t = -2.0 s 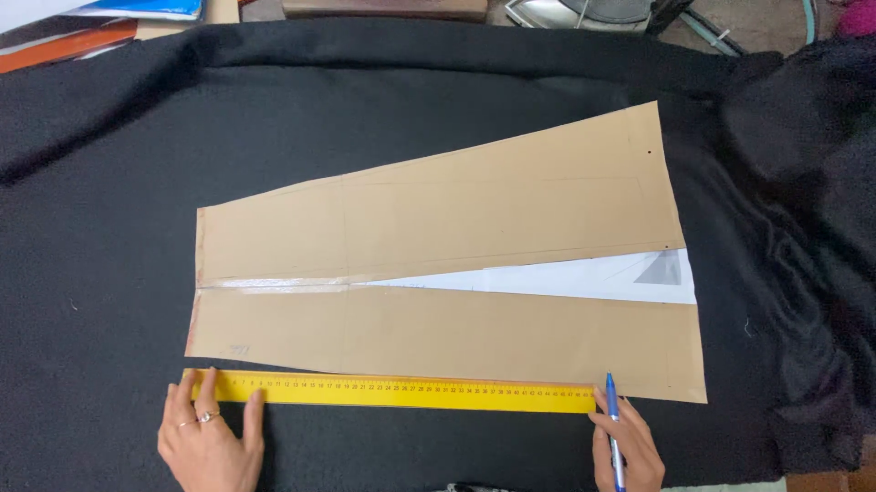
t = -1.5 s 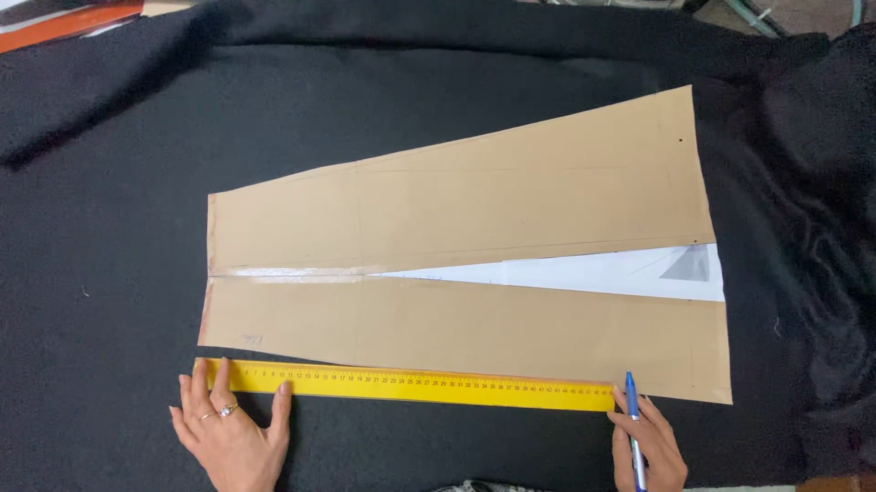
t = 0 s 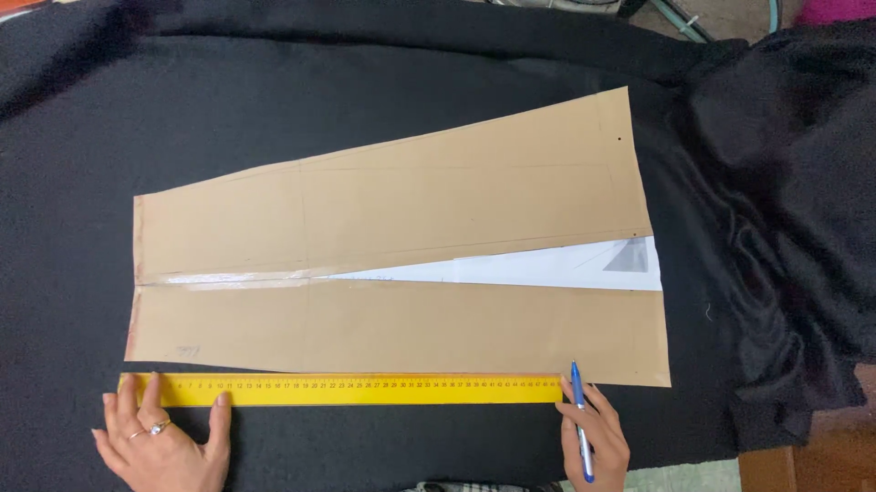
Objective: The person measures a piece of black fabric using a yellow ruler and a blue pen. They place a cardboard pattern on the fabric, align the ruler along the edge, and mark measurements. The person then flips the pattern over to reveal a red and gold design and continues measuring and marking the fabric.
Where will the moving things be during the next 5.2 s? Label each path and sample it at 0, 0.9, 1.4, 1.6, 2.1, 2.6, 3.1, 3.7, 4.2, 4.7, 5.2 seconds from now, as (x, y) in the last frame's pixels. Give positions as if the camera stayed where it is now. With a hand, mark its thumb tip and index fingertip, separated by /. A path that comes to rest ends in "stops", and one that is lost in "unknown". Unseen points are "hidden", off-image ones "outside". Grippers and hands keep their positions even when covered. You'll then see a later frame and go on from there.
left hand: (221, 395)/(151, 378) (222, 394)/(152, 378) (218, 394)/(154, 379) (216, 393)/(153, 379) (216, 394)/(151, 378) (215, 393)/(153, 381) (218, 398)/(153, 383) (213, 405)/(150, 379) (183, 415)/(151, 386) stops
right hand: (566, 416)/(556, 404) (565, 414)/(556, 403) (564, 413)/(555, 403) (563, 414)/(555, 401) (565, 413)/(555, 405) (565, 413)/(555, 405) (564, 416)/(557, 405) (550, 402)/(553, 395) (551, 400)/(552, 394) stops

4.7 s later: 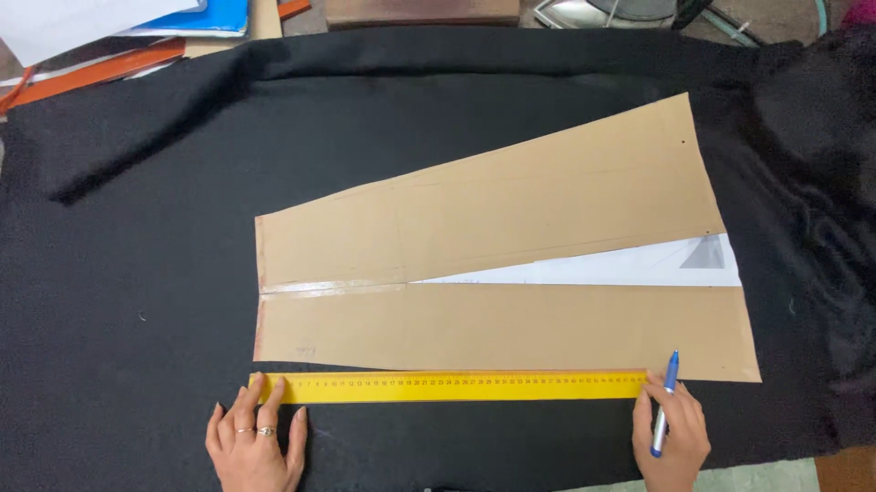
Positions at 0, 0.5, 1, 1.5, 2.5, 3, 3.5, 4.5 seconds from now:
yellow ruler: (449, 387) (450, 387) (443, 385) (440, 386) (437, 386) (440, 387) (507, 401) (570, 384)
blue and silver pen: (665, 403) (664, 402) (666, 402) (665, 400) (668, 399) (675, 402) (752, 409) (795, 396)
right hand: (643, 394)/(644, 388) (646, 389)/(644, 387) (645, 392)/(646, 386) (643, 391)/(645, 384) (646, 390)/(647, 383) (652, 391)/(651, 384) (735, 388)/(730, 391) (784, 377)/(772, 381)

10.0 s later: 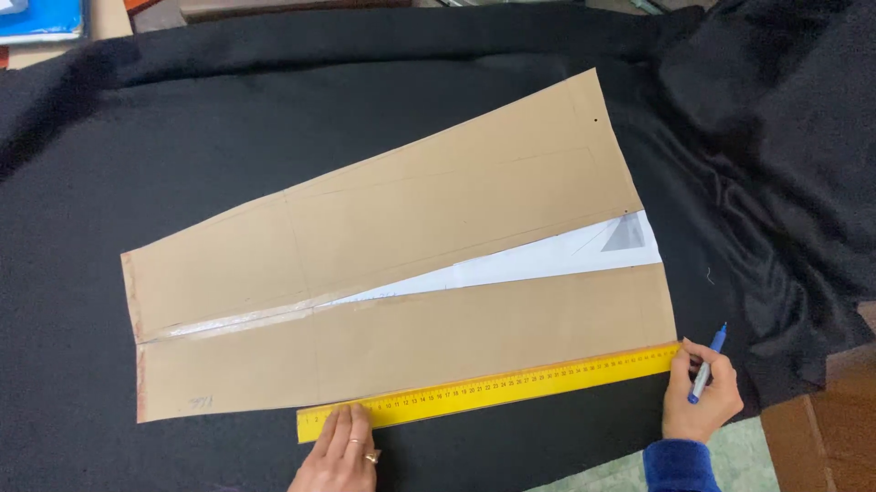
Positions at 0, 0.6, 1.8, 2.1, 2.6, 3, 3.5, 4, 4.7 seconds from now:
yellow ruler: (491, 391) (485, 388) (485, 388) (486, 389) (487, 387) (493, 381) (500, 385) (509, 385) (513, 386)
left hand: (375, 446)/(361, 418) (386, 432)/(441, 398) (463, 434)/(485, 391) (474, 446)/(483, 393) (477, 454)/(487, 390) (480, 445)/(486, 384) (492, 425)/(481, 382) (493, 404)/(495, 384) (495, 405)/(498, 385)
right hand: (687, 351)/(687, 345) (686, 350)/(685, 344) (689, 347)/(687, 343) (690, 344)/(686, 343) (690, 348)/(686, 343) (692, 344)/(693, 347) (692, 362)/(697, 356) (686, 371)/(697, 355) (690, 370)/(699, 356)

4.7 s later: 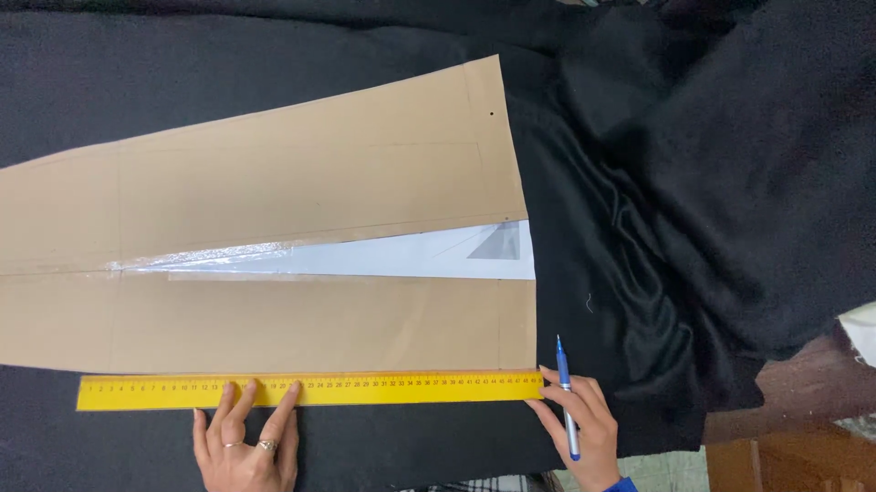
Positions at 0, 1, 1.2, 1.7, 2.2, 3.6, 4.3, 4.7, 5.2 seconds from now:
left hand: (293, 406)/(293, 386) (290, 412)/(294, 388) (292, 415)/(294, 388) (292, 415)/(293, 389) (290, 417)/(291, 390) (269, 436)/(256, 397) stops

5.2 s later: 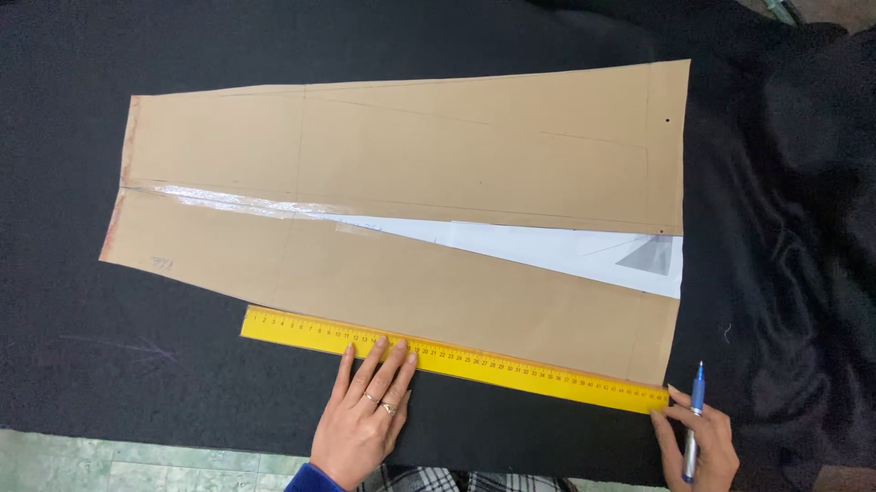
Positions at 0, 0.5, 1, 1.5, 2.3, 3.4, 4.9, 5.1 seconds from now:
blue and silver pen: (694, 421) (695, 420) (696, 420) (696, 423) (697, 421) (397, 321) (473, 342) (504, 347)
left hand: (409, 394)/(416, 355) (411, 393)/(417, 354) (413, 390)/(423, 356) (414, 387)/(426, 356) (454, 407)/(440, 354) (479, 447)/(461, 364) stops
right hand: (653, 412)/(664, 407) (654, 412)/(666, 408) (649, 419)/(666, 407) (650, 420)/(666, 407) (652, 418)/(668, 406) (377, 326)/(370, 326) (453, 349)/(448, 346) (484, 353)/(479, 351)

